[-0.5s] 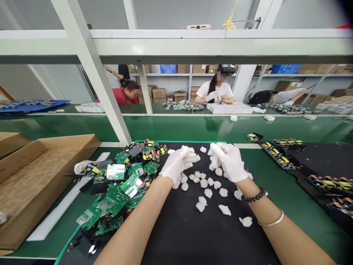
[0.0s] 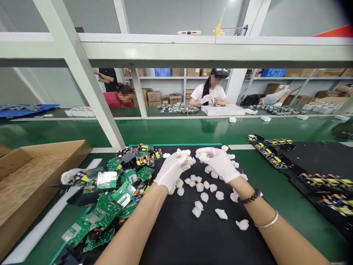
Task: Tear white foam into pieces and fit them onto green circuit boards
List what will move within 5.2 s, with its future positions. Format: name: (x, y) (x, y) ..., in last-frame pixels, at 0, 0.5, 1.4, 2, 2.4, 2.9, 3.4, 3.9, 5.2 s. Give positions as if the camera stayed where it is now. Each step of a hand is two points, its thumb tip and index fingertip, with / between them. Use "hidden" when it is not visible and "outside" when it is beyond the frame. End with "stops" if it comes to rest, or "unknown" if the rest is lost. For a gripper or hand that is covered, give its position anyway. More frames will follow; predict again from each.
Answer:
left hand: (190, 154)/(191, 153) (189, 149)/(192, 159) (189, 149)/(193, 161) (194, 155)/(192, 162) (191, 150)/(189, 162) (187, 150)/(189, 157) (187, 146)/(193, 153) (190, 153)/(193, 155) (184, 150)/(184, 144)
right hand: (201, 157)/(198, 152) (204, 153)/(204, 149) (203, 151)/(198, 148) (199, 156)/(200, 164) (200, 152)/(204, 164) (198, 155)/(195, 159) (195, 161)/(196, 169) (196, 164)/(194, 168) (199, 154)/(195, 150)

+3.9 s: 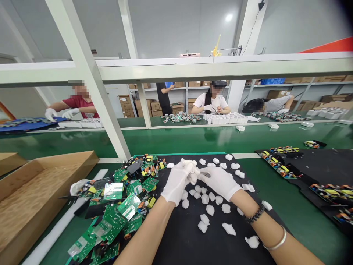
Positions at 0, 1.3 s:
left hand: (195, 163)/(197, 165) (189, 160)/(188, 154)
right hand: (201, 174)/(199, 179) (204, 164)/(199, 160)

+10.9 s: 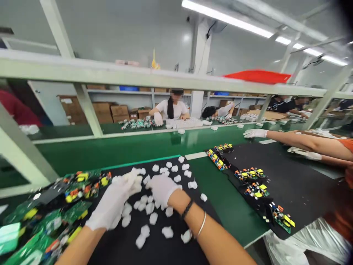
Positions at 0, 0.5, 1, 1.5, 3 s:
white foam lump: (134, 179) (126, 182) hidden hidden hidden
left hand: (138, 177)/(139, 171) (130, 179)/(129, 189) (140, 192)/(145, 181) (92, 222)/(94, 207) (117, 187)/(121, 177)
right hand: (154, 190)/(148, 189) (148, 177)/(146, 169) (148, 177)/(146, 171) (154, 188)/(145, 183) (154, 182)/(152, 180)

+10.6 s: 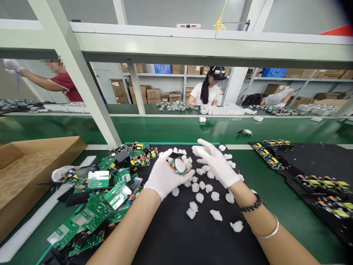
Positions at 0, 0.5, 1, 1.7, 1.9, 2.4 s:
green circuit board: (178, 166) (171, 154) (179, 155) (162, 157) (160, 158) (159, 154)
small white foam piece: (180, 165) (170, 153) hidden hidden hidden hidden
left hand: (177, 152)/(181, 156) (170, 144)/(181, 149) (172, 150)/(173, 151) (164, 146)/(164, 142) (161, 145)/(163, 142) (157, 144)/(160, 144)
right hand: (198, 151)/(196, 142) (206, 174)/(201, 171) (199, 155)/(194, 153) (175, 239)/(176, 232) (156, 255)/(164, 215) (187, 261)/(169, 235)

